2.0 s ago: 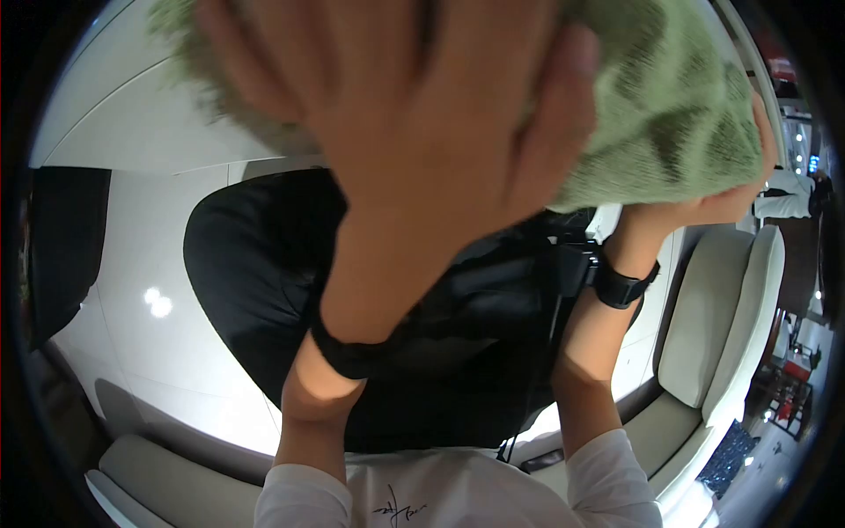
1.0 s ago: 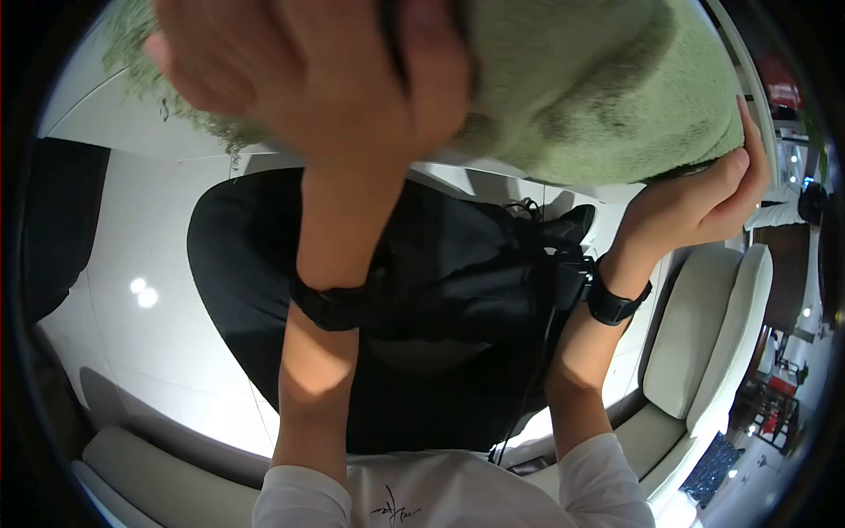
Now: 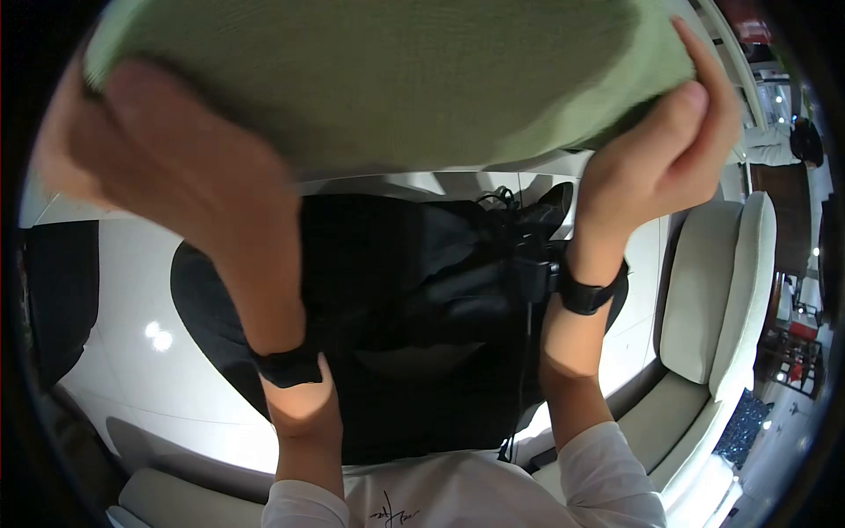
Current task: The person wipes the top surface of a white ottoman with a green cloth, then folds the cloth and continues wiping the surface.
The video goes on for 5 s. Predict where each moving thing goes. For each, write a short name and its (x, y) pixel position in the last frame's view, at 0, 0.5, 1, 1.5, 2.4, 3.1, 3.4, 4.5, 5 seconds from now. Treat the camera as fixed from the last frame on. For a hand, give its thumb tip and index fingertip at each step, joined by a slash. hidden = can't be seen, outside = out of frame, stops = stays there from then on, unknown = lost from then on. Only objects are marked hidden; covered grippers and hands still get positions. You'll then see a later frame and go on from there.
green towel: (403, 73) (342, 92) (498, 59) (524, 85) (489, 91) (360, 50) (396, 52) (387, 78) (510, 63)
right hand: (702, 96)/(687, 34) (679, 85)/(661, 14) (727, 109)/(707, 61) (723, 107)/(711, 72) (695, 90)/(677, 27) (687, 80)/(674, 27) (676, 78)/(663, 19) (721, 107)/(697, 52) (736, 122)/(719, 72)

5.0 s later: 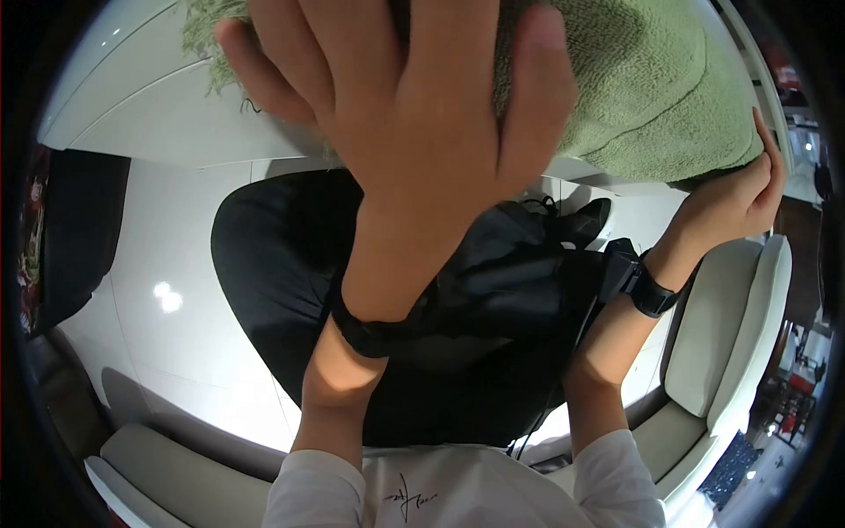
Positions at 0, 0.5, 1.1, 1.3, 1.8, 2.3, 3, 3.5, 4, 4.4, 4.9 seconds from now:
green towel: (607, 79) (589, 79) (591, 86) (566, 77) (648, 90) (554, 95) (640, 107) (543, 90) (477, 90) (626, 86) (677, 95)
left hand: outside (477, 10)/outside (458, 37)/outside (450, 26)/outside (517, 67)/outside (412, 19)/outside (524, 70)/(502, 3) (408, 22)/outside (308, 5)/outside (505, 67)/(487, 9) (570, 86)/(565, 34)
right hand: (767, 159)/(757, 115) (765, 157)/(757, 109) (764, 126)/(765, 108) (749, 124)/(744, 84) (758, 150)/(749, 103) (747, 140)/(744, 91) (763, 152)/(751, 108) (730, 127)/(728, 76) (716, 130)/(715, 65) (758, 146)/(748, 96) (766, 152)/(756, 108)

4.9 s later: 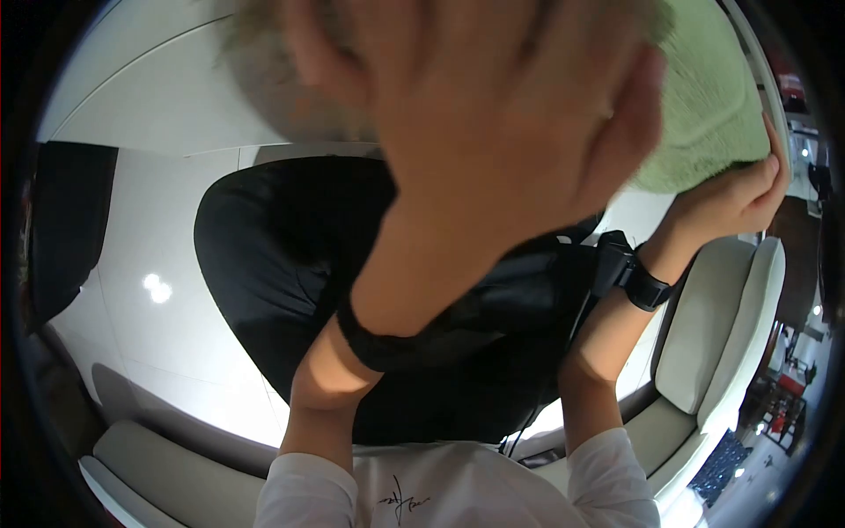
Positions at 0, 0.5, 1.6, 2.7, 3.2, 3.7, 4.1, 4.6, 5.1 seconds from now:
green towel: (693, 92) (538, 75) (545, 82) (720, 124) (591, 107) (548, 109) (692, 148) (615, 144) (554, 123)
left hand: (586, 74)/(585, 19) outside outside (549, 83)/(550, 29) (369, 9)/outside outside (570, 94)/(592, 43) (488, 42)/outside (340, 6)/outside
right hand: (776, 157)/(767, 114) (742, 123)/(743, 66) (752, 140)/(749, 87) (770, 164)/(761, 123) (759, 150)/(757, 106) (745, 145)/(750, 96) (764, 164)/(757, 135) (750, 158)/(734, 167) (734, 141)/(716, 140)

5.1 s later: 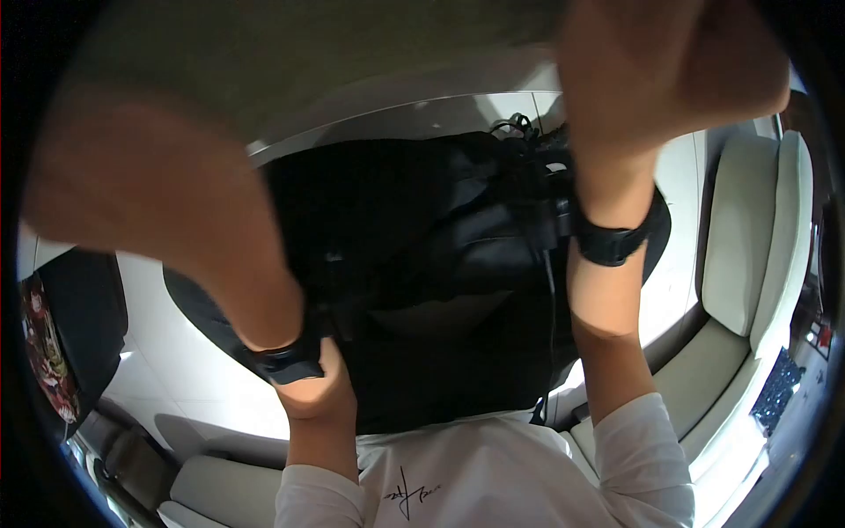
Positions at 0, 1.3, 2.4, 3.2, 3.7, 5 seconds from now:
green towel: (357, 40) (316, 51) (327, 45) (306, 45) (273, 60) (258, 67)

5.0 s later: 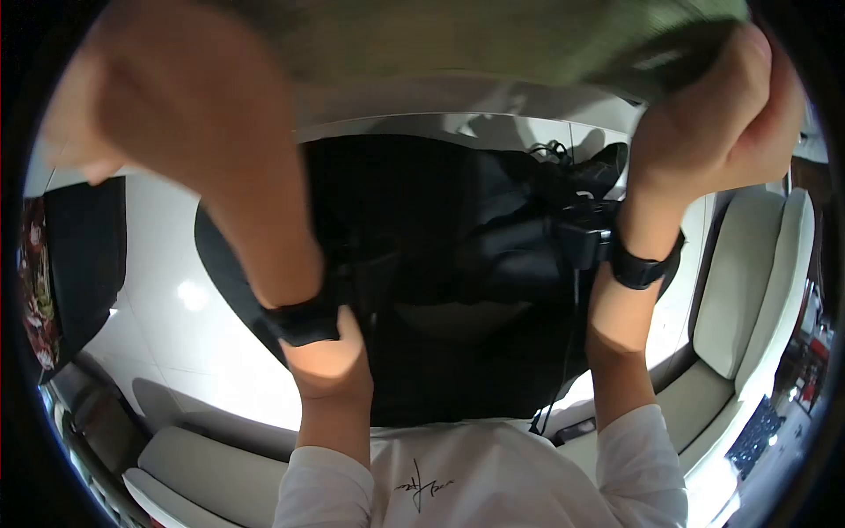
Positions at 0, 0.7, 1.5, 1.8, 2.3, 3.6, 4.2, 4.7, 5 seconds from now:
green towel: (436, 37) (456, 37) (497, 42) (658, 32) (680, 36) (671, 14) (686, 28) (513, 25) (538, 22)
left hand: (183, 17)/(133, 6) (185, 16)/(144, 16) (222, 0)/outside outside outside outside outside outside outside

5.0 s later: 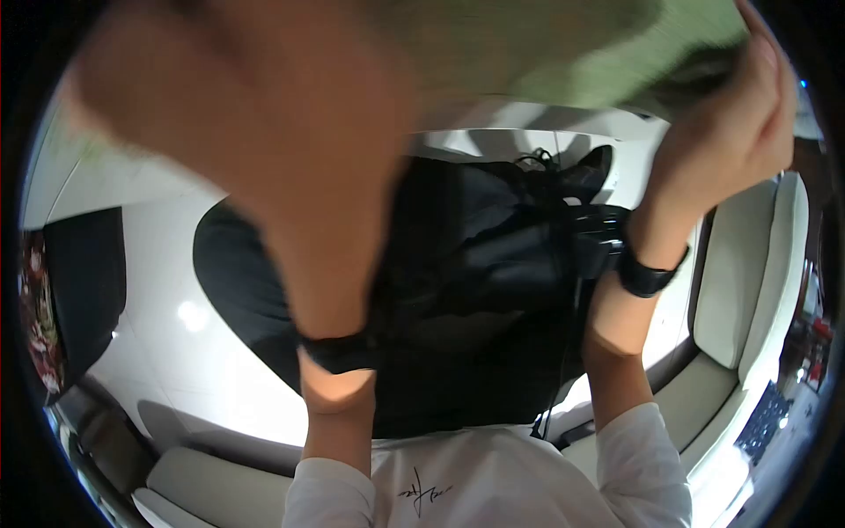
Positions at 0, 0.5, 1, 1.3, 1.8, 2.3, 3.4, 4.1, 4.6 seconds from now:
green towel: (495, 50) (613, 65) (504, 58) (473, 40) (545, 63) (570, 71) (473, 58) (569, 85) (400, 50)
left hand: (225, 35)/(193, 12) (318, 12)/outside outside unknown

